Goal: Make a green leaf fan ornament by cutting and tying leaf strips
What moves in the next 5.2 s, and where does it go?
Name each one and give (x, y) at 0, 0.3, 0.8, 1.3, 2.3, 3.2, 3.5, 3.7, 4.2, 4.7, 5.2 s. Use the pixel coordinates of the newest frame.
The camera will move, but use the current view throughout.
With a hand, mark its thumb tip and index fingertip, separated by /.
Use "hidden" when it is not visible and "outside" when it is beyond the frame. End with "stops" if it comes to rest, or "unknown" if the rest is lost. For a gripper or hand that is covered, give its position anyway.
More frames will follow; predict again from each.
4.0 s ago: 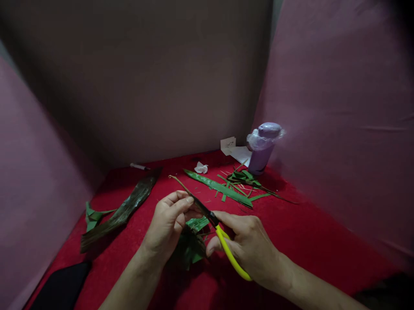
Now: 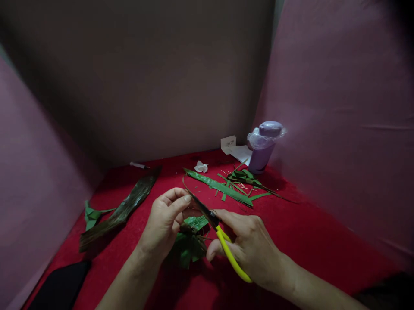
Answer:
scissors with yellow and red handles: (218, 228) (218, 227) (217, 228) (218, 226) (220, 226) (221, 226) (221, 225) (225, 217) (247, 200) (284, 261) (290, 288)
thin brownish leaf strip: (192, 198) (193, 198) (193, 199) (195, 201) (196, 203) (198, 205) (198, 205) (198, 205) (204, 213) (239, 271) (255, 287)
left hand: (193, 198)/(191, 201) (194, 197)/(191, 200) (191, 196)/(188, 198) (192, 196)/(191, 201) (191, 196)/(190, 200) (195, 199)/(196, 203) (195, 199)/(195, 205) (194, 197)/(193, 203) (197, 201)/(195, 207) (234, 282)/(249, 286) outside
right hand: (204, 249)/(213, 229) (207, 239)/(214, 233) (204, 243)/(212, 232) (202, 252)/(210, 221) (209, 237)/(214, 227) (206, 248)/(214, 229) (210, 236)/(215, 232) (215, 225)/(222, 217) (229, 210)/(232, 196) (275, 267)/(254, 249) (276, 305)/(265, 279)

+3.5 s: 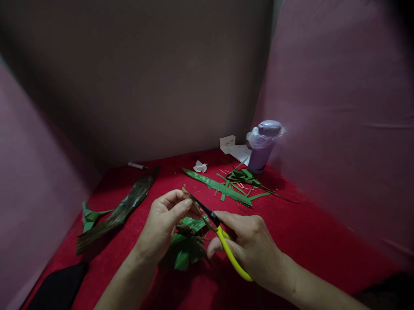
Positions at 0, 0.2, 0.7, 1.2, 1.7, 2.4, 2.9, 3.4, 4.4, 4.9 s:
scissors with yellow and red handles: (220, 227) (224, 219) (247, 202) (283, 265) (290, 291) (281, 290) (296, 300) (283, 280) (295, 291) (302, 293)
thin brownish leaf strip: (196, 207) (196, 206) (203, 215) (238, 276) (254, 290) (258, 309) outside outside outside (265, 303)
left hand: (194, 200)/(193, 206) (192, 199)/(191, 205) (196, 203)/(193, 209) (233, 287)/(248, 291) outside outside outside outside outside outside
right hand: (208, 238)/(214, 233) (214, 227)/(220, 218) (228, 212)/(230, 198) (275, 271)/(253, 252) (276, 309)/(264, 281) outside/(255, 277) outside/(265, 276) (264, 304)/(258, 260) (274, 307)/(267, 265) outside/(272, 269)

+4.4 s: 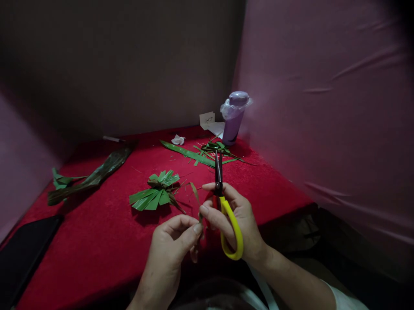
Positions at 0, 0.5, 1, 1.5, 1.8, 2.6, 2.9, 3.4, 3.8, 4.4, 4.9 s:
scissors with yellow and red handles: (221, 198) (227, 201) (222, 202) (224, 211) (227, 210) (211, 245) (199, 261) (221, 224) (222, 222) (227, 215) (231, 209)
thin brownish leaf strip: (201, 215) (202, 212) (201, 216) (198, 216) (200, 214) (196, 215) (190, 218) (193, 221) (196, 219) (199, 217) (200, 212)
left hand: (203, 225)/(199, 234) (204, 221)/(204, 230) (207, 228)/(209, 232) (198, 212)/(197, 216) (200, 213)/(200, 218) (206, 228)/(199, 236) (203, 229)/(198, 239) (201, 226)/(202, 230) (203, 225)/(200, 233) (204, 222)/(201, 228) (204, 213)/(203, 220)
right hand: (203, 206)/(207, 189) (207, 214)/(211, 193) (205, 221)/(206, 196) (206, 230)/(208, 204) (209, 229)/(211, 205) (213, 244)/(206, 219) (206, 252)/(196, 230) (201, 234)/(207, 213) (204, 226)/(208, 208) (204, 230)/(211, 206) (214, 221)/(215, 204)

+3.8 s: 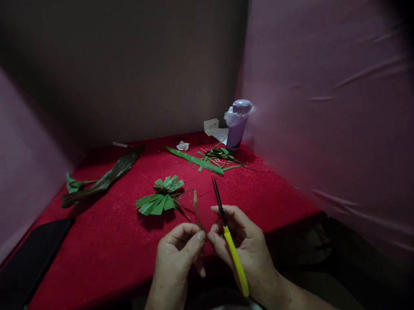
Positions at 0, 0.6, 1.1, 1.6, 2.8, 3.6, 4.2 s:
scissors with yellow and red handles: (226, 228) (230, 222) (235, 216) (233, 204) (220, 180) (219, 157) (219, 157)
thin brownish leaf strip: (201, 225) (204, 223) (204, 219) (202, 208) (179, 204) (172, 172) (175, 161)
left hand: (207, 232)/(204, 239) (208, 228)/(205, 234) (208, 220)/(207, 227) (207, 211)/(203, 214) (169, 223)/(173, 220) (160, 181)/(167, 173) (171, 160)/(171, 161)
right hand: (209, 232)/(212, 214) (208, 236)/(215, 212) (218, 227)/(219, 211) (213, 219)/(217, 199) (224, 183)/(222, 184) (184, 173)/(183, 177) (178, 159)/(179, 166)

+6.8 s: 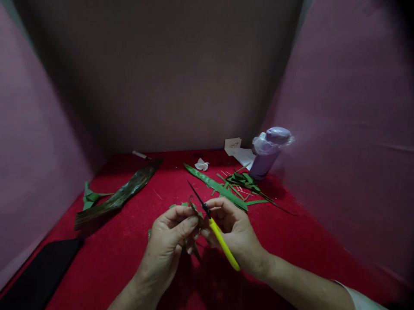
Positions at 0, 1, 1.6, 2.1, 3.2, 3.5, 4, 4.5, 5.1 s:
scissors with yellow and red handles: (212, 220) (207, 223) (207, 224) (205, 225) (203, 228) (203, 228) (203, 229) (202, 227) (221, 198)
thin brownish leaf strip: (197, 215) (190, 221) (189, 223) (188, 225) (188, 227) (189, 227) (189, 228) (189, 229) (193, 229)
left hand: (198, 218)/(194, 217) (187, 212)/(184, 210) (187, 210)/(186, 214) (188, 211)/(186, 214) (187, 211)/(185, 214) (187, 211)/(185, 214) (186, 210)/(185, 212) stops
right hand: (200, 235)/(207, 209) (197, 257)/(201, 216) (199, 250)/(202, 216) (198, 249)/(202, 216) (194, 256)/(197, 222) (195, 254)/(197, 224) (196, 251)/(199, 228) (197, 243)/(197, 228) (220, 210)/(212, 195)

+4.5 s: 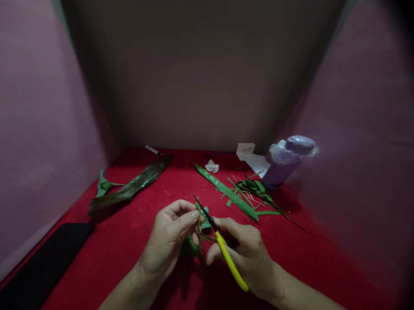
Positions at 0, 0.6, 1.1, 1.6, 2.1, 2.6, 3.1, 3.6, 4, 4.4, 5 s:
scissors with yellow and red handles: (217, 232) (239, 204) (234, 197) (242, 202) stops
thin brownish leaf strip: (201, 231) (206, 232) (204, 234) (214, 230) (237, 210) (246, 201) (251, 210) (231, 214) (234, 202) (231, 200) (222, 215)
left hand: (200, 211)/(197, 214) (197, 209)/(194, 213) (197, 210)/(196, 214) (211, 223)/(208, 227) (188, 201)/(188, 198) (177, 191)/(174, 189) (224, 227)/(228, 224) (222, 222)/(226, 223) (225, 235)/(228, 238) (227, 243)/(228, 247) (213, 220)/(213, 213)
right hand: (209, 247)/(208, 231) (237, 217)/(226, 199) (239, 206)/(233, 201) (215, 241)/(216, 241) (236, 208)/(232, 213) (257, 193)/(250, 198) (261, 192)/(255, 198) (232, 217)/(230, 217) (233, 206)/(227, 210) (234, 203)/(230, 209) (224, 210)/(229, 222)

